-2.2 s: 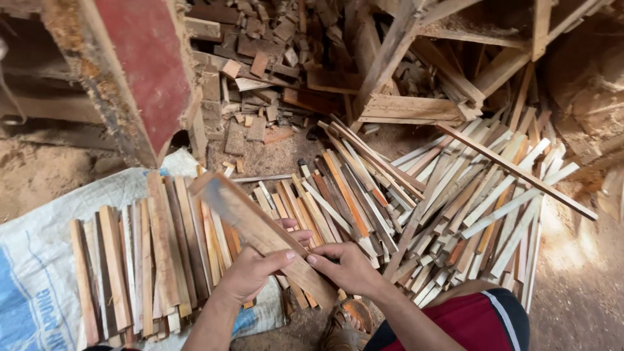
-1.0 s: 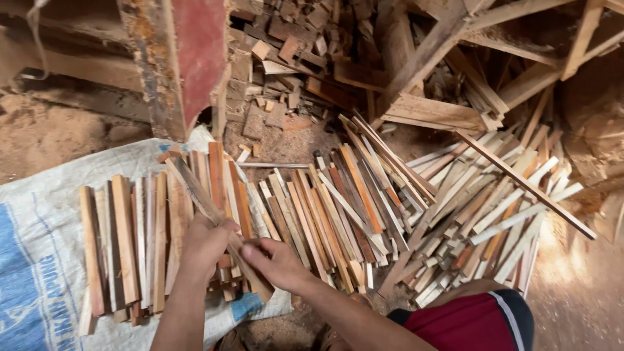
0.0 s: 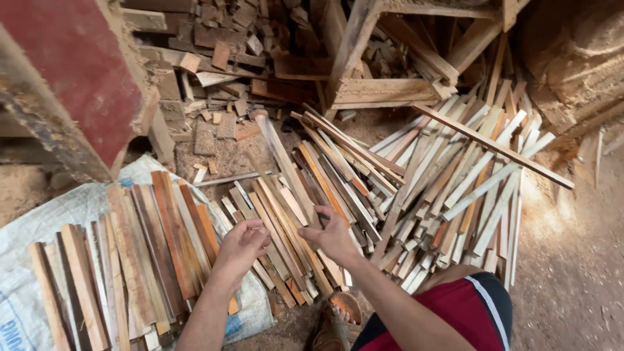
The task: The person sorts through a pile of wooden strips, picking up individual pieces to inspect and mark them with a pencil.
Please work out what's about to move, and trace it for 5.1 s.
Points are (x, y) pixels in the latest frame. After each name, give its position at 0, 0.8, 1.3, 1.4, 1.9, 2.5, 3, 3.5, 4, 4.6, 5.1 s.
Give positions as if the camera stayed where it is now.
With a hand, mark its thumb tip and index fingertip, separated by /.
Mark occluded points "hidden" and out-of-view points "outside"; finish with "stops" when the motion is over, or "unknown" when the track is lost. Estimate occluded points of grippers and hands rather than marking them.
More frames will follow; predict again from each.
wooden template board with dark stain and end block: (289, 173) (278, 185) (242, 207) (217, 236) (221, 243) (226, 247) (188, 249) (229, 247) (209, 246) (215, 252) (138, 264)
dark green pencil: hidden (325, 239) (307, 249) (303, 251) (307, 248) (265, 240) (326, 246) (309, 243) (301, 250) (315, 258) (226, 272)
pale yellow thin wooden strip: (261, 234) (219, 222) (218, 225) (224, 223) (221, 228) (231, 228) (194, 235) (233, 231) (215, 233) (238, 223) (171, 230)
left hand: (263, 234)/(263, 224) (249, 230)/(244, 229) (272, 251)/(279, 238) (279, 257)/(280, 238) (269, 261)/(267, 232) (297, 273)/(295, 251) (244, 260)/(242, 237) (279, 268)/(283, 239) (268, 268)/(272, 238) (247, 270)/(250, 218) (153, 254)/(147, 259)
right hand: (300, 233)/(314, 210) (305, 249)/(309, 224) (293, 259)/(298, 226) (281, 267)/(283, 238) (292, 273)/(291, 245) (257, 245)/(237, 234) (315, 246)/(304, 249) (299, 243)/(282, 231) (288, 248)/(275, 259) (297, 266)/(293, 270) (209, 279)/(203, 284)

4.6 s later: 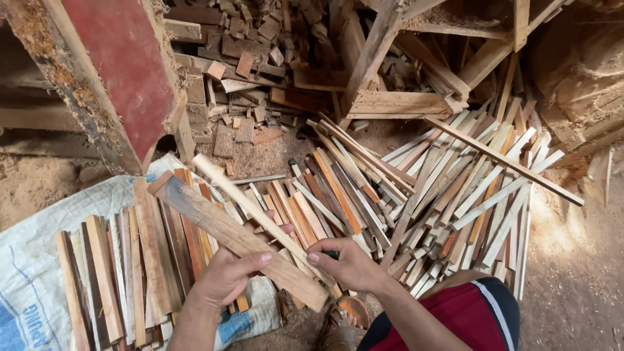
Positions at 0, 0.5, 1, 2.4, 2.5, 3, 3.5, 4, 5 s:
wooden template board with dark stain and end block: (239, 241) (164, 249) (140, 251) (295, 183) (296, 175) (307, 197) (297, 178) (272, 212) (251, 240)
dark green pencil: (330, 254) (243, 264) (211, 269) (324, 226) hidden hidden hidden (337, 256) (330, 257)
pale yellow thin wooden strip: (259, 216) (190, 222) (179, 241) stops
wide pinkish wooden strip: hidden hidden hidden (290, 222) (291, 223) (297, 215) (290, 192) (270, 221) (257, 225)
left hand: (268, 259)/(271, 212) (179, 240)/(173, 245) (147, 242)/(150, 244) (290, 237)/(278, 227) (294, 240)/(292, 228) (289, 232)/(287, 216) (286, 226)/(282, 219) (295, 243)/(303, 222) (296, 261)/(290, 235)
right hand: (312, 260)/(308, 265) (227, 269)/(220, 274) (194, 273)/(194, 270) (307, 239)/(318, 216) (306, 239)/(310, 216) (326, 235)/(334, 224) (313, 233)/(324, 211) (316, 263)/(324, 231) (312, 278)/(313, 251)

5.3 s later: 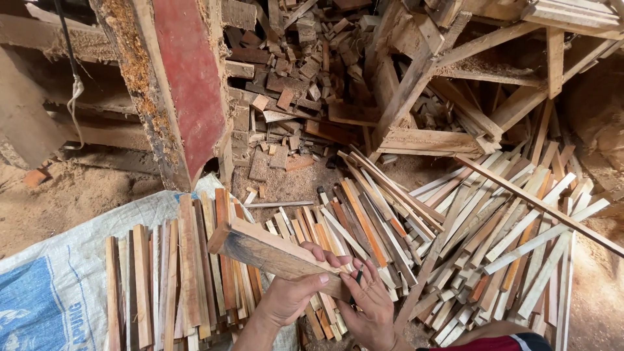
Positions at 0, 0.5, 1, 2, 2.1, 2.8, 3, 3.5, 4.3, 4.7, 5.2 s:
wooden template board with dark stain and end block: (281, 259) (315, 230) (308, 234) (288, 255) (289, 256) (268, 252) (266, 250) (262, 245) (253, 250) (288, 258) (264, 252)
dark green pencil: (357, 283) (356, 284) (351, 286) (359, 274) (360, 275) (368, 265) (367, 264) (386, 253) (359, 266) (348, 249) (354, 265)
wide pinkish wooden strip: (287, 246) (292, 249) (289, 256) (292, 239) (293, 240) (273, 234) (270, 233) (267, 230) (257, 232) (291, 240) (268, 234)
left hand: (327, 284)/(322, 259) (262, 231)/(296, 237) (247, 234)/(264, 224) (328, 274)/(325, 246) (327, 273)/(324, 246) (298, 257)/(293, 230) (295, 256)/(290, 229) (294, 254)/(287, 231) (291, 263)/(287, 234) (329, 277)/(328, 253) (307, 268)/(307, 239)
right hand: (338, 298)/(341, 274) (334, 291)/(349, 262) (326, 295)/(340, 265) (337, 293)/(344, 267) (340, 295)/(345, 267) (343, 278)/(353, 260) (341, 282)/(350, 262) (381, 252)/(370, 240) (354, 265)/(341, 263) (347, 250)/(330, 242) (348, 263)/(334, 264)

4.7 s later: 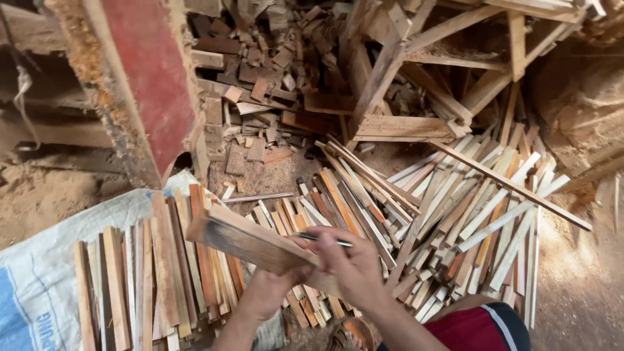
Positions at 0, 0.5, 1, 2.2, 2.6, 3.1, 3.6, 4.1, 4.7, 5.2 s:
wooden template board with dark stain and end block: (265, 253) (238, 248) (252, 251) (175, 255) (260, 236) (310, 204) (317, 205) (304, 189) (246, 243) (245, 244)
dark green pencil: (324, 240) (332, 255) (324, 268) hidden (298, 287) (328, 260) (336, 255) (339, 252) (320, 259) (320, 262)
wide pinkish wooden strip: (268, 234) (243, 230) (256, 229) (176, 245) stops
light tan wooden strip: hidden hidden hidden hidden hidden (291, 236) (300, 231) (255, 218) (244, 230) (245, 232)
left hand: (307, 269)/(306, 246) (284, 262)/(283, 233) (271, 264)/(269, 225) (181, 242)/(185, 245) (263, 227)/(268, 232) (307, 282)/(305, 288) (305, 263)/(306, 263) (276, 235)/(275, 214) (281, 261)/(278, 234) (282, 259)/(280, 235)
right hand: (322, 241)/(306, 234) (325, 254)/(313, 256) (308, 274)/(304, 273) (233, 272)/(232, 269) (278, 304)/(285, 282) (312, 262)/(315, 251) (323, 256)/(334, 242) (317, 255)/(331, 230) (303, 282)/(304, 254) (302, 287)/(304, 256)

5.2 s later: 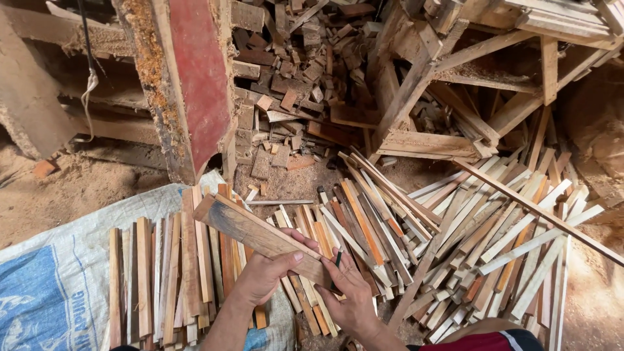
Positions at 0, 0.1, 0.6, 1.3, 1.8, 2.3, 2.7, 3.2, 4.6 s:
wooden template board with dark stain and end block: (266, 242) (269, 243) (278, 254) (281, 254) (272, 251) (237, 255) (192, 259) (207, 256) (347, 210)
dark green pencil: (337, 266) (343, 263) (318, 247) (320, 243) (361, 263) (310, 270) (253, 257) hidden (365, 254)
light tan wooden strip: (271, 228) (275, 231) (288, 237) (293, 237) (283, 239) (275, 239) (227, 238) (221, 235) (221, 235)
left hand: (301, 259)/(301, 236) (301, 262)/(301, 236) (336, 289)/(332, 281) (338, 296)/(338, 273) (305, 271)/(307, 239) (257, 256)/(237, 231) (197, 246)/(196, 241) (213, 239)/(217, 235) (337, 289)/(316, 283)
right hand: (317, 289)/(322, 259) (318, 290)/(332, 252) (310, 248)/(296, 242) (313, 243)/(296, 235) (351, 258)/(341, 251) (296, 270)/(294, 272) (239, 260)/(241, 260) (237, 267)/(227, 261) (349, 252)/(362, 242)

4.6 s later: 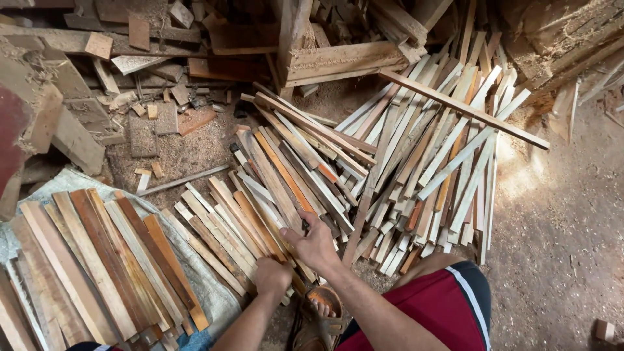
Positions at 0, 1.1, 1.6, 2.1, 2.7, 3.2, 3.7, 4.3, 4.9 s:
wooden template board with dark stain and end block: (273, 182) (259, 163) (202, 232) (199, 234) (213, 245) (161, 261) (190, 263) (166, 261) (200, 255)
dark green pencil: (305, 227) (314, 224) (296, 227) (299, 228) (228, 254) (303, 240) (294, 240) (265, 249) (282, 256)
peach wooden strip with orange grain: (244, 226) (203, 205) (204, 215) (198, 217) (220, 225) (165, 240) (193, 242) (168, 240) (205, 228)
left hand: (286, 267)/(263, 265) (228, 222)/(229, 200) (248, 248)/(243, 217) (236, 248)/(227, 221) (283, 266)/(283, 261) (218, 265)/(211, 238) (250, 274)/(246, 252) (230, 267)/(226, 246) (227, 270)/(226, 215)
right hand: (285, 233)/(300, 213) (283, 236)/(301, 198) (280, 256)/(278, 230) (285, 252)/(282, 230) (223, 261)/(198, 244) (299, 241)/(285, 240) (287, 241)/(270, 236) (254, 251)/(241, 253) (266, 266)/(257, 250)

